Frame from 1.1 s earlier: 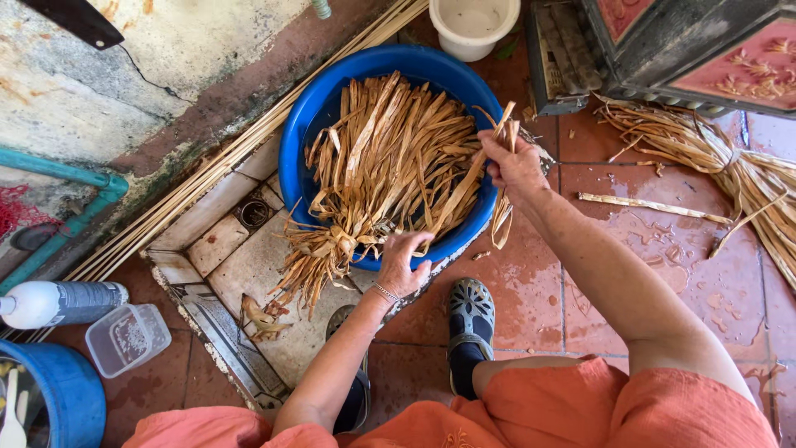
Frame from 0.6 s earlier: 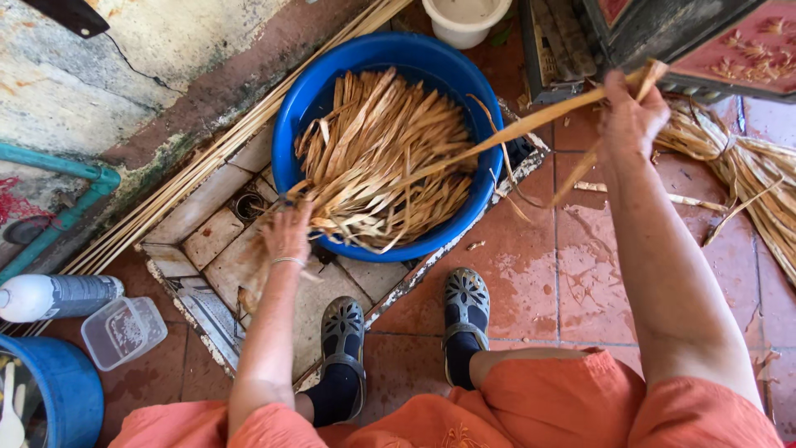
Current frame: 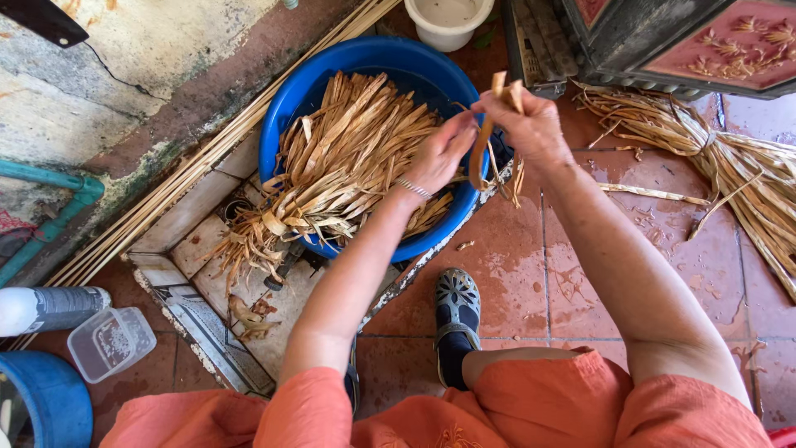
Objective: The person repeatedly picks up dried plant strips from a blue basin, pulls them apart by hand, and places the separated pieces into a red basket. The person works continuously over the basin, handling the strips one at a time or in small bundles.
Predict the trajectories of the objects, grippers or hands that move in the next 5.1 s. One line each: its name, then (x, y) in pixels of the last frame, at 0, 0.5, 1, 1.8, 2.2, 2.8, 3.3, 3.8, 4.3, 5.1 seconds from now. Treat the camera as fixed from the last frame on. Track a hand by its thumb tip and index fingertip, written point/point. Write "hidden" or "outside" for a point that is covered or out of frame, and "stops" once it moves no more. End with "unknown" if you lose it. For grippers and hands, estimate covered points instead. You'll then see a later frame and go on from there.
handful of long dried plant strips: (490, 124) (535, 121) (578, 167) (593, 213) (615, 176) (522, 163) (492, 154) (524, 140) (593, 163) (568, 183)
left hand: (473, 136)/(474, 117) (498, 162)/(501, 176) (502, 215)/(495, 222) (436, 257)/(428, 263) (391, 212)/(391, 198) (450, 173)/(450, 160) (478, 147)/(479, 152) (460, 182)/(453, 186) (422, 231)/(419, 227) (413, 163)/(410, 173)
right hand: (493, 96)/(486, 103) (553, 76)/(538, 90) (685, 95)/(677, 95) (709, 137)/(700, 145) (681, 114)/(671, 124) (495, 141)/(494, 138) (480, 120)/(468, 129) (581, 75)/(567, 81) (696, 96)/(681, 101) (560, 113)/(559, 122)

